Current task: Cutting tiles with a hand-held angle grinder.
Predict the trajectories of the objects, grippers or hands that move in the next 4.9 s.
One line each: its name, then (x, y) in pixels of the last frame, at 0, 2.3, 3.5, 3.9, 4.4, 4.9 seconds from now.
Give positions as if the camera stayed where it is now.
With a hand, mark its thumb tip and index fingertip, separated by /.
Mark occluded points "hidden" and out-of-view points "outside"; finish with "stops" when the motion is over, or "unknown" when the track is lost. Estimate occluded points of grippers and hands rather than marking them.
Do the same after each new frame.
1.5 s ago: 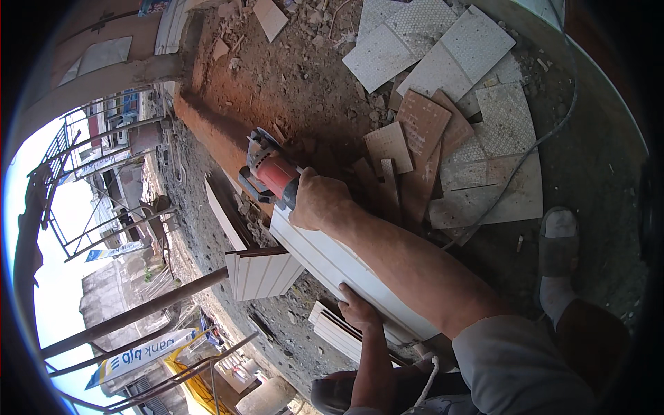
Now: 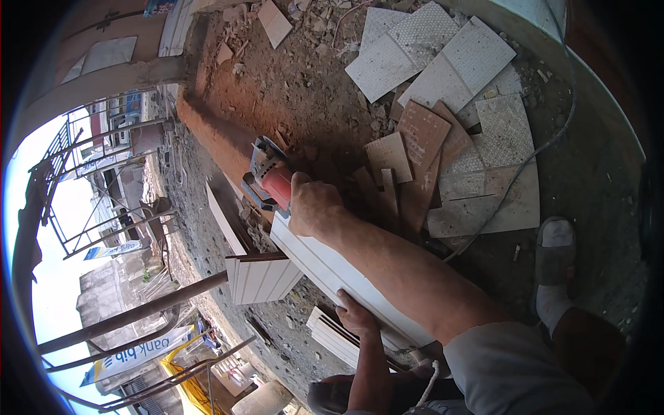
red angle grinder: (279, 184) (289, 193) (294, 199) (295, 200) stops
right hand: (300, 218)/(309, 184) (310, 228)/(318, 192) (318, 234)/(324, 198) (320, 236)/(326, 200) stops

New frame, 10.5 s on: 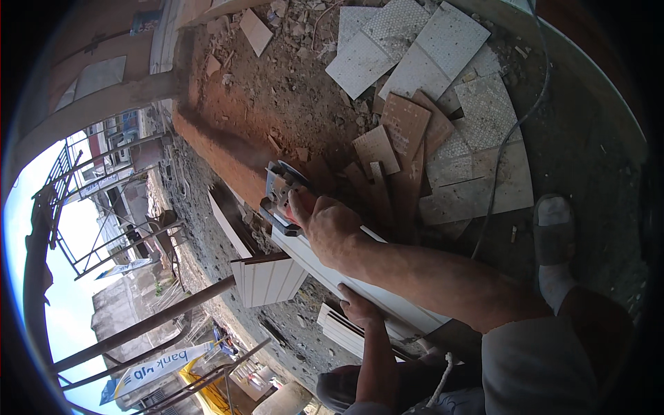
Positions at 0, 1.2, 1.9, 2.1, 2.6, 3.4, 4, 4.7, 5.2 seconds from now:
red angle grinder: (294, 211) (297, 216) (302, 219) (305, 219) (304, 221) (321, 224) (321, 225) (310, 217) (317, 223)
right hand: (326, 238)/(302, 192) (329, 244)/(307, 198) (329, 245)/(309, 202) (330, 246)/(311, 204) (331, 249)/(312, 205) (341, 255)/(343, 214) (343, 260)/(352, 228) (331, 250)/(340, 219) (338, 257)/(348, 224)

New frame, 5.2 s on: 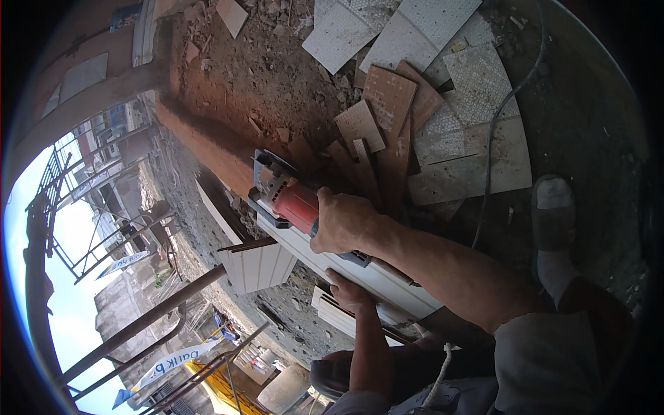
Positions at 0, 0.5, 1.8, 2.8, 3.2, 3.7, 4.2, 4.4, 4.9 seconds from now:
right hand: (322, 242)/(333, 205) (316, 236)/(327, 202) (321, 239)/(332, 205) (325, 244)/(335, 207) (328, 245)/(338, 205) (329, 246)/(339, 208) (332, 249)/(341, 210) stops

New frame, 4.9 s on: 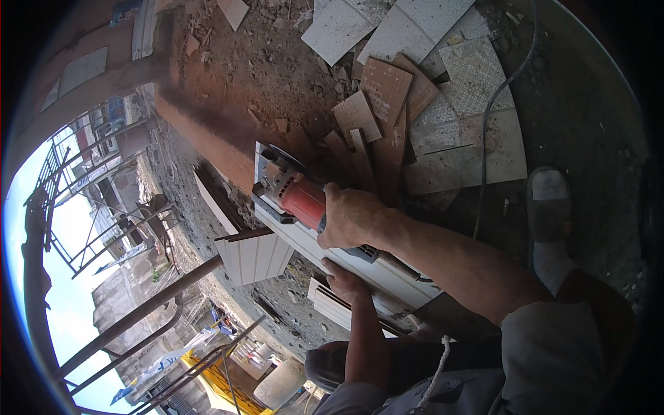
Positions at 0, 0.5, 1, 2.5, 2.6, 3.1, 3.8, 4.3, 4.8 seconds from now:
red angle grinder: (305, 201) (307, 201) (308, 202) (313, 206) (313, 206) (317, 208) (319, 211) (316, 207) (276, 181)
white grooved ceramic tile: (337, 254) (339, 252) (339, 252) (338, 255) (338, 255) (339, 256) (341, 257) (339, 247) (315, 223)
left hand: (323, 259)/(341, 264) (325, 258)/(317, 264) (323, 259)/(318, 264) (320, 260)/(317, 263) (320, 260)/(317, 263) (322, 259)/(321, 267) (316, 259)/(335, 259) (311, 256)/(334, 255) (284, 234)/(305, 236)
right hand: (329, 238)/(340, 202) (332, 239)/(342, 199) (334, 240)/(344, 202) (339, 243)/(348, 206) (339, 244)/(349, 206) (342, 246)/(352, 208) (343, 247)/(353, 210) (337, 242)/(350, 203) (290, 211)/(306, 173)

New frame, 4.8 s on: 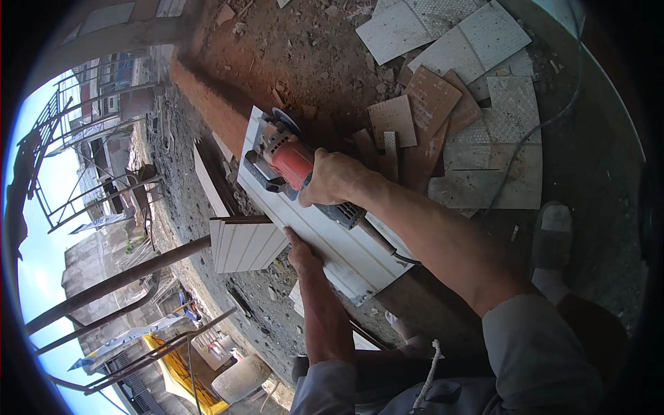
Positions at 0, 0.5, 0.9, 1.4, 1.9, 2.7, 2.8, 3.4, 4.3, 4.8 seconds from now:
red angle grinder: (297, 166) (285, 160) (290, 162) (294, 166) (296, 169) (297, 170) (299, 171) (280, 160) (289, 165) (293, 169)
white grooved ceramic tile: (317, 220) (305, 219) (305, 220) (305, 222) (305, 223) (305, 219) (308, 219) (296, 209) (297, 214) (298, 217)
left hand: (285, 226)/(303, 233) (289, 223)/(303, 221) (287, 220)/(303, 224) (287, 219)/(305, 227) (287, 218)/(306, 229) (306, 246)/(323, 249) (307, 244)/(324, 248) (295, 236)/(314, 240) stops

